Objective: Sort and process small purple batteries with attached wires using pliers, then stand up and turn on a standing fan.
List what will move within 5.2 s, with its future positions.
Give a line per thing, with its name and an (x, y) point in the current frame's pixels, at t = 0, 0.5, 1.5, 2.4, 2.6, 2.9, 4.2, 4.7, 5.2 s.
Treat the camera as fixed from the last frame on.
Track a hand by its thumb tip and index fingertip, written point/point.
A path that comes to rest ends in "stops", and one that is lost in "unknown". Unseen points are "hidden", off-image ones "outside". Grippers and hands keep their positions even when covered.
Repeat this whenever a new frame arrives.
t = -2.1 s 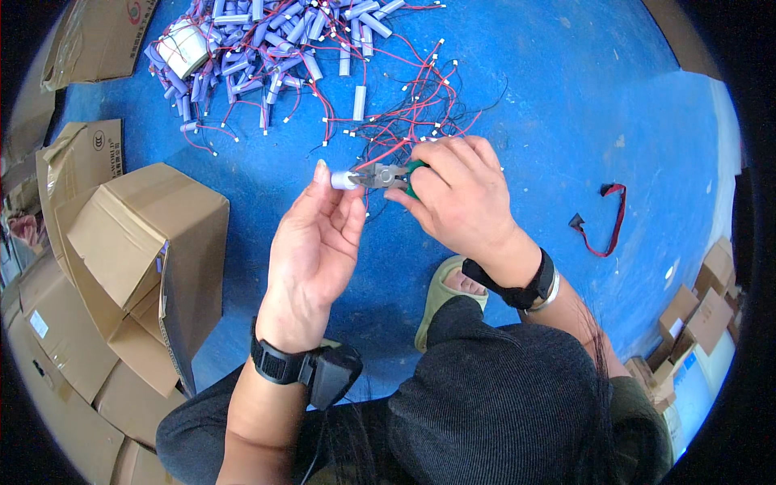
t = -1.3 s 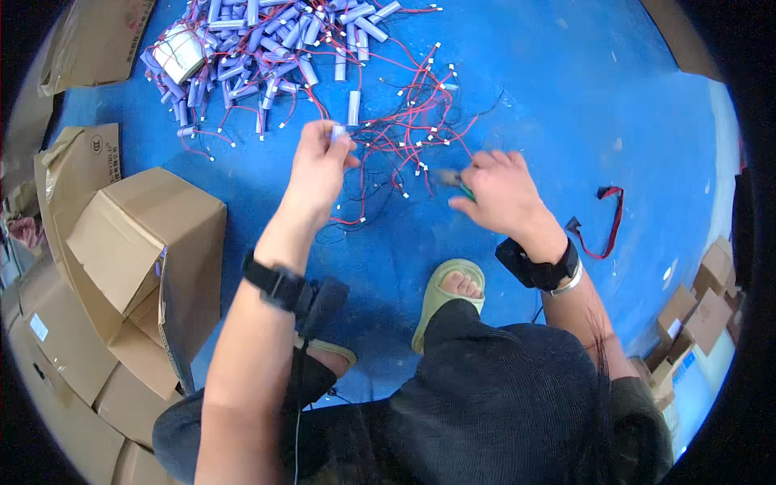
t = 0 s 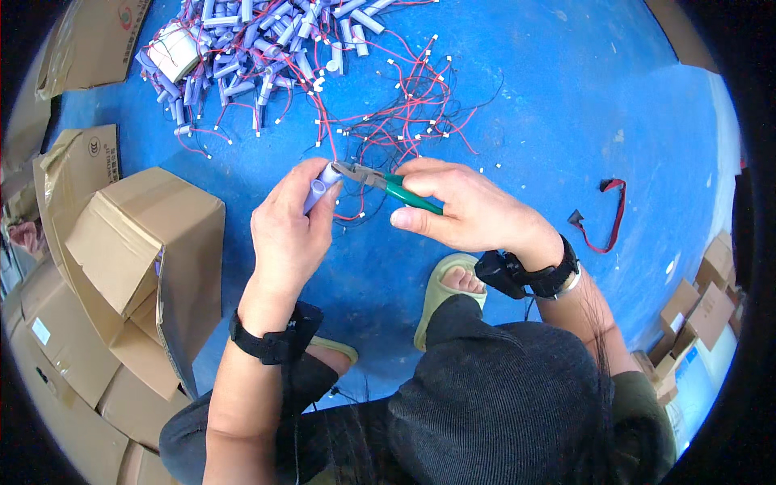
green-handled cutting pliers: (386, 183) (388, 143) (371, 186) (436, 183) (446, 182) (435, 159) (391, 177) (389, 168) (381, 180)
purple battery: (314, 194) (306, 196) (319, 205) (330, 114) hidden hidden (316, 190) (322, 187) (317, 199)
purple battery: (329, 176) (316, 182) (326, 183) (351, 77) (351, 77) (351, 85) hidden hidden (296, 176)
purple battery: (337, 59) (337, 59) (337, 59) (337, 59) (337, 59) (337, 59) (334, 173) (335, 172) (317, 169)
left hand: (332, 185)/(319, 164) (326, 176)/(324, 168) (306, 160)/(334, 170) (349, 119)/(341, 113) (351, 90)/(341, 77) (350, 96)/(339, 85) (327, 186)/(331, 162) (345, 182)/(334, 166) (304, 158)/(313, 159)
right hand: (395, 225)/(415, 211) (397, 178)/(426, 170) (388, 219)/(409, 200) (453, 216)/(464, 200) (455, 215)/(468, 201) (444, 193)/(459, 182) (395, 217)/(427, 206) (393, 201)/(417, 187) (389, 220)/(408, 204)

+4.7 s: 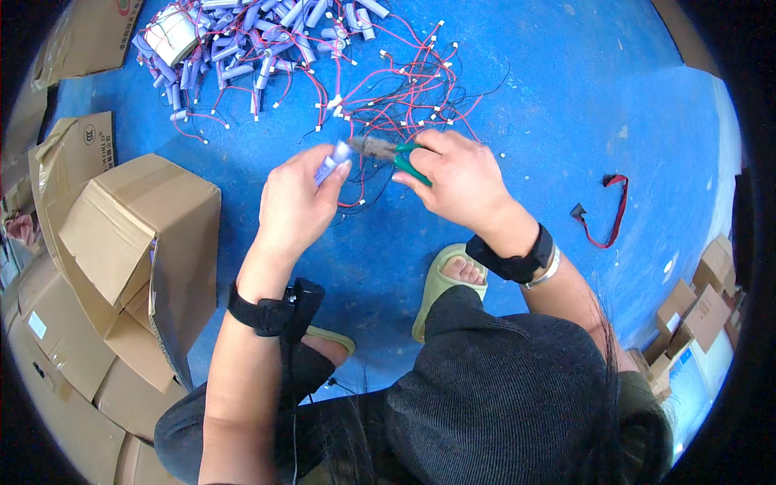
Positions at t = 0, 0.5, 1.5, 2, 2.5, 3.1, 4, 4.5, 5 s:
green-handled cutting pliers: (393, 154) (384, 166) (388, 144) (448, 156) (431, 106) (437, 139) (403, 165) (399, 171) (411, 120)
purple battery: (323, 172) (317, 184) (348, 194) (86, 310) hidden hidden hidden hidden hidden
purple battery: hidden (295, 160) (308, 163) (50, 334) hidden hidden hidden hidden hidden
purple battery: (338, 155) (319, 152) (343, 148) (39, 277) hidden hidden hidden hidden hidden
pair of purple batteries: hidden (336, 53) (336, 53) (336, 53) (336, 53) (354, 121) (339, 165) (332, 173) (302, 178)
left hand: (346, 167)/(336, 150) (304, 142)/(314, 143) (330, 138)/(330, 157) (43, 297)/(54, 286) (74, 267)/(75, 240) (337, 138)/(333, 119) (350, 175)/(347, 163) (346, 183)/(344, 173) (314, 175)/(318, 178)
right hand: (396, 188)/(421, 174) (392, 207)/(411, 191) (415, 170)/(424, 166) (472, 186)/(475, 166) (450, 140)/(454, 118) (452, 174)/(457, 154) (417, 207)/(430, 188) (411, 215)/(435, 189) (422, 147)/(446, 137)

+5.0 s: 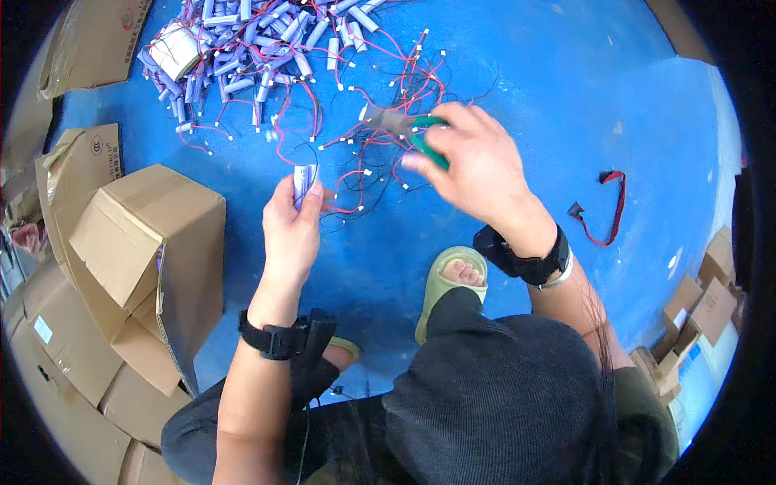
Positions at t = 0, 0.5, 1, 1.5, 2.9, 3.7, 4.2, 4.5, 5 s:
green-handled cutting pliers: (406, 127) (371, 175) (410, 158) (441, 136) (403, 181) (449, 214) (419, 199) (410, 199) (400, 207)
pair of purple batteries: (304, 184) (322, 188) (321, 163) (314, 167) (354, 200) (351, 200) (364, 206) (369, 213) (365, 238)
left hand: (317, 181)/(320, 185) (330, 191)/(321, 165) (336, 175)/(326, 152) (332, 174)/(318, 138) (359, 209)/(358, 188) (349, 206)/(353, 186) (364, 211)/(368, 190) (369, 217)/(375, 200) (369, 247)/(364, 239)
right hand: (418, 153)/(441, 142) (388, 213)/(407, 189) (446, 169)/(426, 215) (442, 183)/(462, 171) (433, 212)/(446, 188) (467, 234)/(483, 215) (447, 242)/(464, 214) (444, 227)/(451, 203) (442, 221)/(453, 201)

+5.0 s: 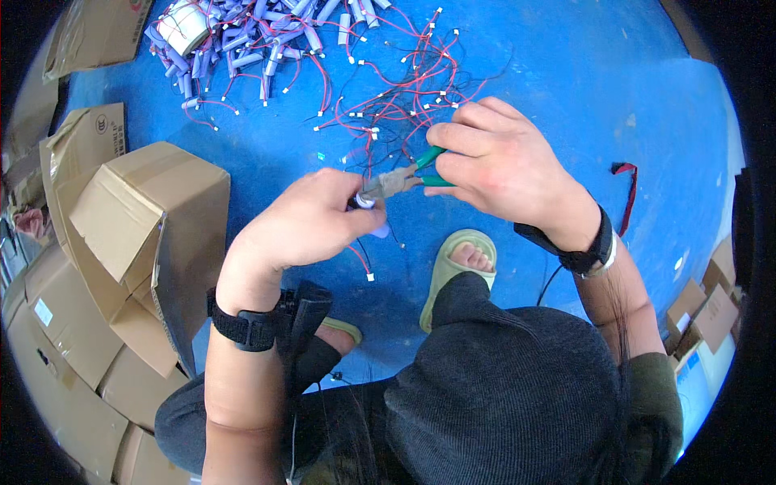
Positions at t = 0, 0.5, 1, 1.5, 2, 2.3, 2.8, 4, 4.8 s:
green-handled cutting pliers: (406, 179) (454, 103) (400, 158) (403, 149) (400, 122) (432, 68) (466, 119) (391, 158) (395, 167)
pair of purple batteries: (369, 210) (327, 144) (312, 131) (316, 134) (313, 131) (262, 134) (95, 277) hidden hidden
left hand: (373, 222)/(368, 214) (317, 129)/(345, 132) (304, 124)/(319, 113) (313, 129)/(316, 114) (325, 122)/(317, 119) (274, 122)/(262, 128) (90, 287)/(94, 287) (351, 181)/(341, 170) (345, 170)/(348, 154)
right hand: (450, 196)/(462, 174) (451, 146)/(476, 135) (411, 200)/(430, 178) (407, 192)/(433, 176) (410, 153)/(433, 150) (438, 104)/(455, 101) (484, 148)/(492, 132) (404, 192)/(415, 172) (399, 201)/(418, 180)

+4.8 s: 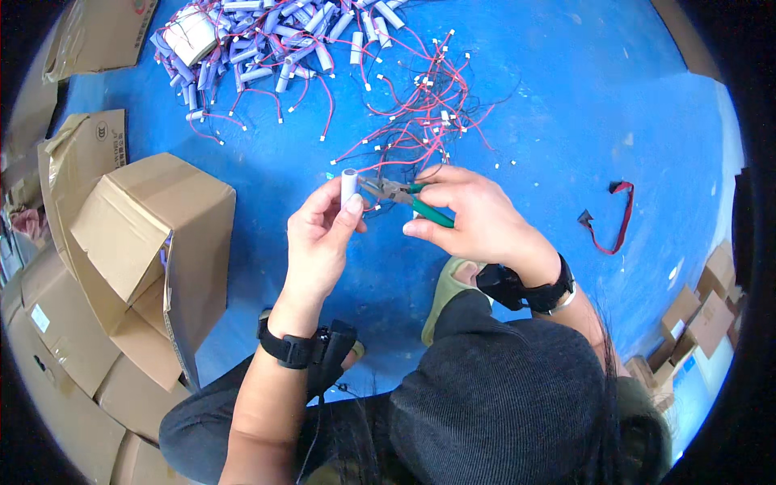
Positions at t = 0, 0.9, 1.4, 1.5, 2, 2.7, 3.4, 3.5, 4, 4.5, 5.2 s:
green-handled cutting pliers: (406, 195) (404, 185) (430, 147) (417, 173) (394, 191) (396, 182) (410, 98) (429, 136) (452, 164) (411, 174) (389, 179)
purple battery: (349, 189) (353, 193) (322, 188) (317, 177) (323, 175) (349, 177) (337, 152) (313, 125) (307, 149) (301, 177) (333, 197)
left hand: (358, 198)/(359, 180) (352, 201)/(364, 182) (312, 179)/(343, 175) (303, 163)/(329, 160) (300, 163)/(321, 170) (327, 171)/(338, 157) (341, 157)/(339, 143) (321, 128)/(313, 108) (292, 98)/(293, 92) (332, 163)/(328, 153) (347, 195)/(346, 161)
right hand: (410, 229)/(427, 208) (410, 224)/(427, 201) (432, 176)/(433, 199) (417, 217)/(443, 202) (407, 233)/(433, 205) (403, 218)/(430, 199) (416, 133)/(439, 123) (445, 160)/(454, 144) (465, 191)/(474, 178) (421, 207)/(434, 187) (404, 207)/(412, 190)

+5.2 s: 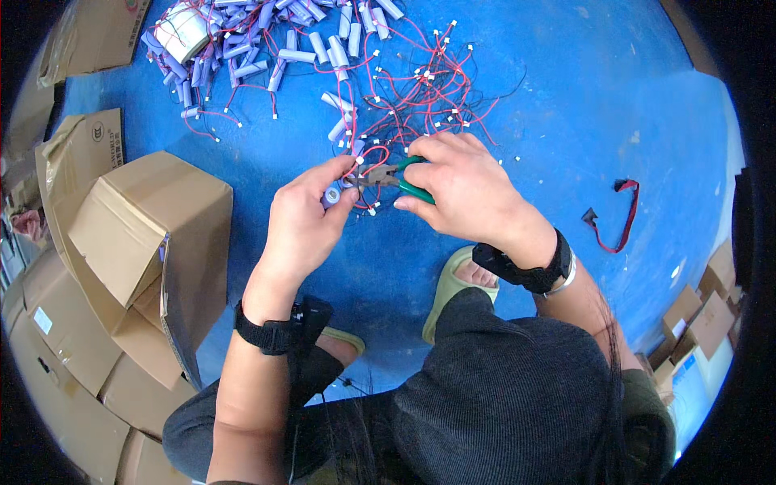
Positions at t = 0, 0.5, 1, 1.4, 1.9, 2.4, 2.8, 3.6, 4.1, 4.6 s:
green-handled cutting pliers: (390, 177) (395, 176) (535, 124) (466, 152) (423, 165) (425, 173) (422, 175) (424, 179) (415, 180) (413, 177)
purple battery: (332, 195) (290, 196) (400, 180) (372, 156) (344, 183) (344, 181) (344, 182) (352, 190) (334, 192) (353, 203)
purple battery: (347, 184) (367, 146) (397, 132) (391, 141) (376, 165) (376, 161) (374, 166) (378, 170) (355, 162) (369, 176)
left hand: (347, 194)/(346, 158) (314, 180)/(304, 161) (406, 165)/(398, 149) (396, 147)/(386, 141) (378, 175)/(373, 162) (382, 172)/(374, 155) (380, 173)/(371, 154) (385, 183)/(372, 156) (335, 143)/(343, 147) (349, 150)/(361, 172)
right hand: (406, 205)/(415, 188) (405, 204)/(423, 192) (530, 154)/(545, 146) (467, 188)/(486, 177) (430, 196)/(445, 183) (430, 202)/(447, 190) (428, 204)/(446, 194) (427, 203)/(450, 196) (421, 221)/(439, 200) (436, 187)/(454, 174)

